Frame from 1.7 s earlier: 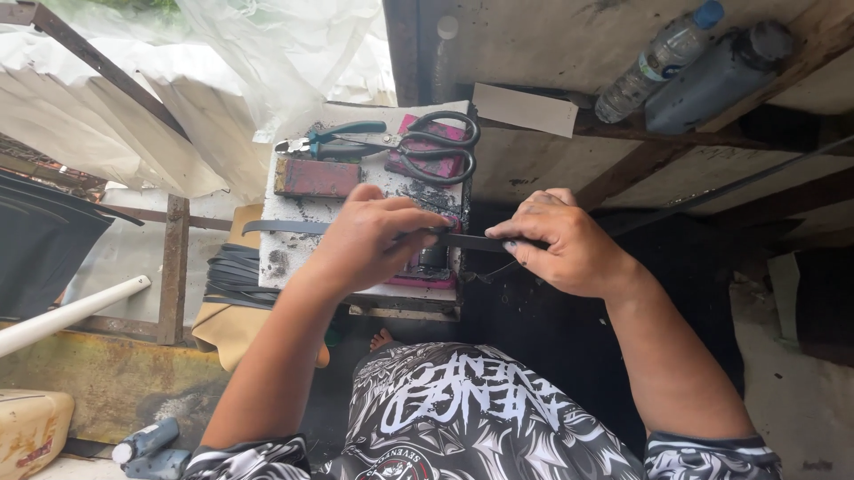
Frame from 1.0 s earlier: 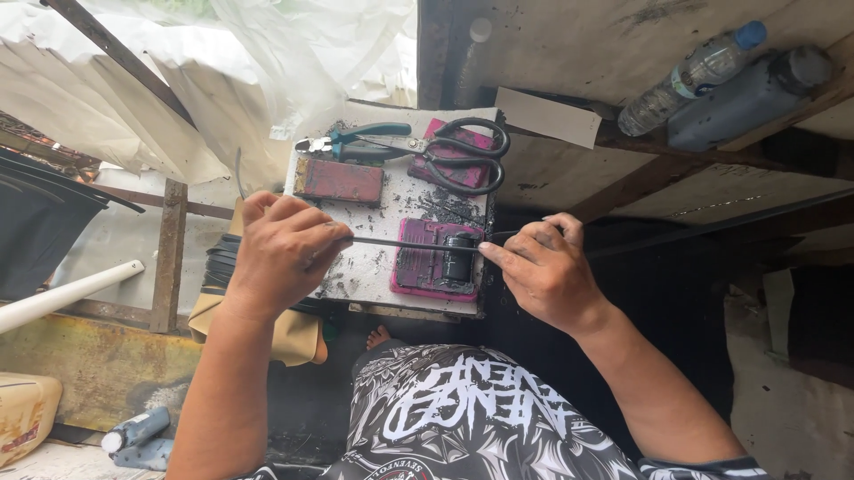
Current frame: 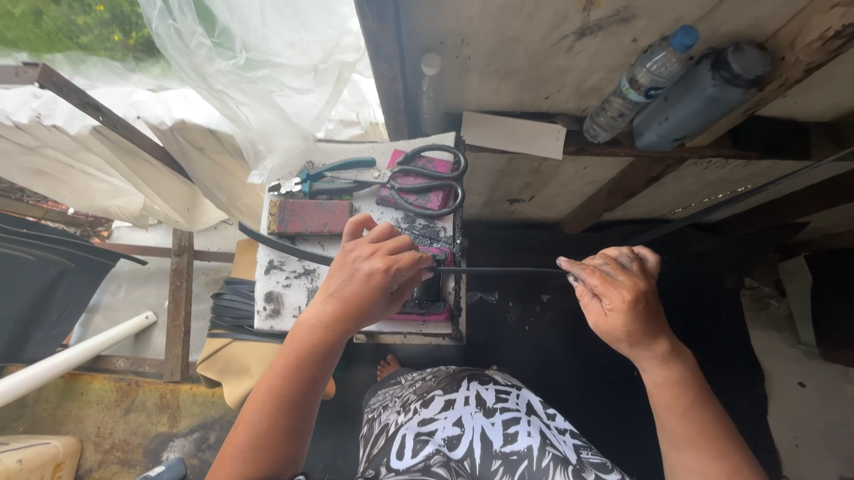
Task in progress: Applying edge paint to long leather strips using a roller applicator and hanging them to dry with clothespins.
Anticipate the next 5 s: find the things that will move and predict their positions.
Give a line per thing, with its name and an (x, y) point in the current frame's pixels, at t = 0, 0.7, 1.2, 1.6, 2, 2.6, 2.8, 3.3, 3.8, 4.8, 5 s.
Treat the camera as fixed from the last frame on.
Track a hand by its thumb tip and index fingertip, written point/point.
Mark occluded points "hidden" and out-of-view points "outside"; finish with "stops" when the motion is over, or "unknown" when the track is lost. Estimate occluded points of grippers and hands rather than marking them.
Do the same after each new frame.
long black leather strip: (500, 271) (488, 275) (412, 262) (395, 271) (448, 276) (494, 280) (500, 280) (490, 279) (432, 277) (402, 274) (436, 275)
left hand: (419, 272)/(423, 268) (437, 262)/(438, 260) (328, 266)/(333, 256) (317, 272)/(320, 272) (373, 274)/(374, 276) (415, 280)/(417, 274) (420, 277)/(423, 274) (436, 269)/(439, 264) (343, 280)/(354, 262) (307, 270)/(310, 271) (336, 271)/(337, 273)
right hand: (577, 275)/(561, 270) (548, 270)/(521, 271) (485, 265)/(467, 261) (468, 271)/(444, 268) (526, 275)/(501, 273) (566, 282)/(553, 277) (571, 280)/(558, 276) (548, 269)/(519, 265) (504, 281)/(485, 277) (490, 271)/(466, 272) (517, 275)/(496, 276)

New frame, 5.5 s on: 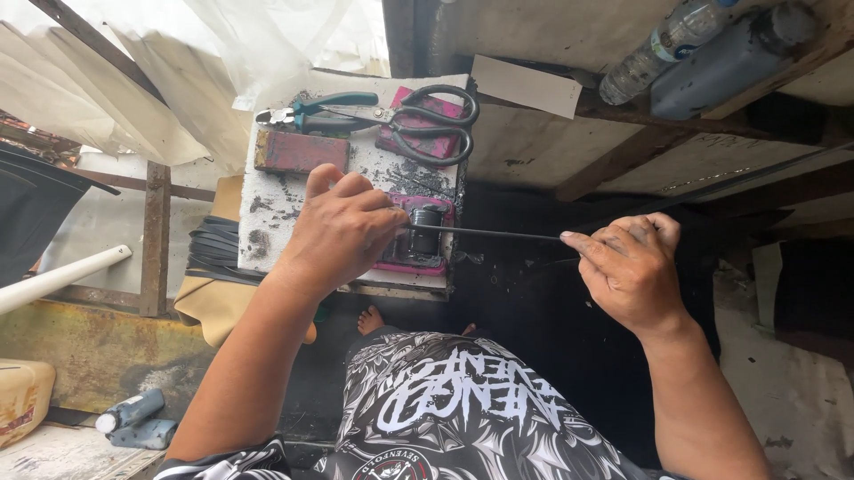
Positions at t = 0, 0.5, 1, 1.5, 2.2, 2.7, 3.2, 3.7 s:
long black leather strip: (507, 235) (520, 235) (554, 243) (591, 248) (716, 279) (735, 272) (730, 269) (726, 257)
left hand: (394, 225)/(397, 225) (393, 225)/(393, 225) (403, 223)/(403, 231) (440, 229)/(439, 238) (511, 271)/(511, 272) (540, 276)/(542, 283) (537, 275)/(536, 281) (536, 275)/(532, 284)
right hand: (589, 242)/(566, 242) (605, 240)/(581, 242) (636, 252)/(614, 250) (666, 262)/(653, 256) (763, 308)/(750, 293) (754, 302)/(748, 287) (733, 291)/(727, 278) (726, 281)/(728, 262)

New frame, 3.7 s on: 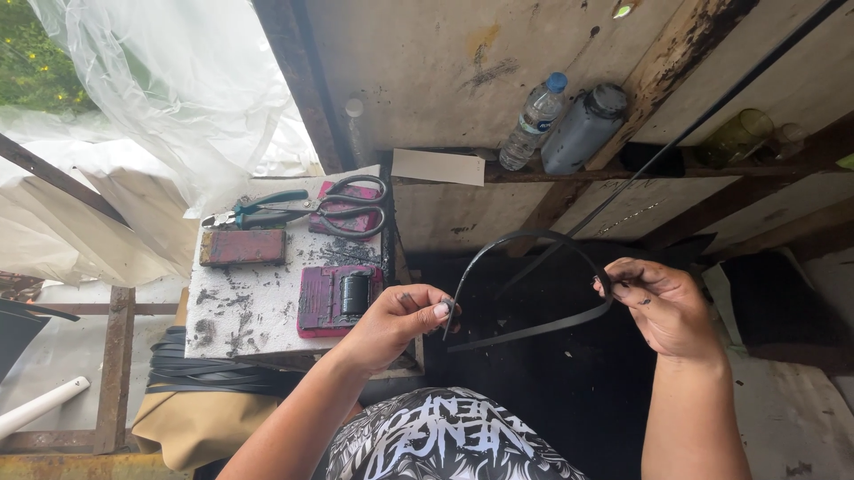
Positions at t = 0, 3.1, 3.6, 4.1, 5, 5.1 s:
long black leather strip: (596, 268) outside outside outside outside outside
right hand: (616, 290)/(610, 273) outside outside outside outside outside

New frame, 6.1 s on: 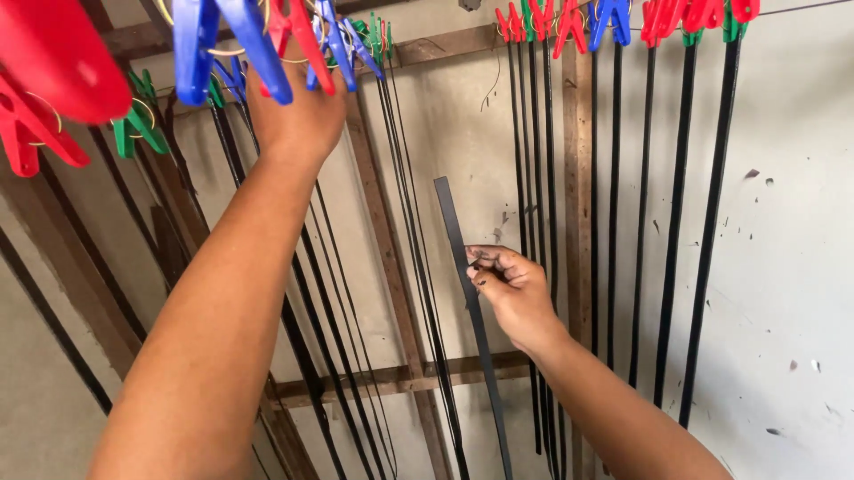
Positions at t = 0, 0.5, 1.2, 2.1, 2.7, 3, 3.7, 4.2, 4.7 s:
long black leather strip: (480, 333) (472, 315) (456, 276) (433, 266) (433, 267) (419, 271) (395, 273) (402, 289) (394, 296)
left hand: (322, 82)/(310, 79) (291, 70)/(289, 42) (328, 47)/(335, 55) (272, 233)/(274, 241) (314, 13)/(314, 30) outside/(306, 0) (348, 19)/(346, 38) (274, 75)/(287, 56) outside/(362, 478)
right hand: (472, 272)/(470, 250) (463, 250)/(460, 227) (433, 193)/(430, 171) (414, 178)/(408, 158) (413, 177)/(407, 162) (428, 224)/(408, 223) (455, 371)/(429, 378) (475, 390)/(441, 410) (480, 413)/(445, 432)

